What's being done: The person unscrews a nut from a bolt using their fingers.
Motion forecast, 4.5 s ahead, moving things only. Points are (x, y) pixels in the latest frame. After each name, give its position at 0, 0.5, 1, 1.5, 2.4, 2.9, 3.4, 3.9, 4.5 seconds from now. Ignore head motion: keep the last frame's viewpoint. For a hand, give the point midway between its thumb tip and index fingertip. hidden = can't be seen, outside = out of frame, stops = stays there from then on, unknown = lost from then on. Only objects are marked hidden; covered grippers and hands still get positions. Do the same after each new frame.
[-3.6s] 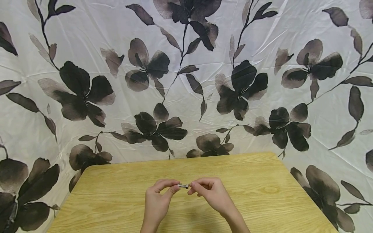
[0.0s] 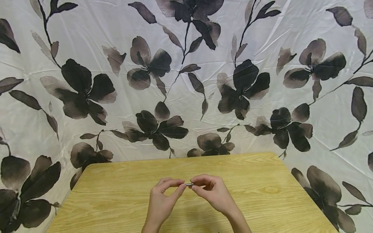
silver metal bolt: (188, 184) (187, 185) (187, 183) (185, 185) (186, 197) (187, 202) (188, 208) stops
small silver hex nut: (192, 184) (192, 185) (192, 183) (195, 185) (197, 196) (196, 202) (193, 207) stops
left hand: (180, 182) (179, 182) (179, 181) (177, 183) (179, 196) (181, 201) (181, 206) stops
right hand: (186, 183) (185, 184) (186, 182) (188, 182) (191, 195) (189, 201) (188, 206) stops

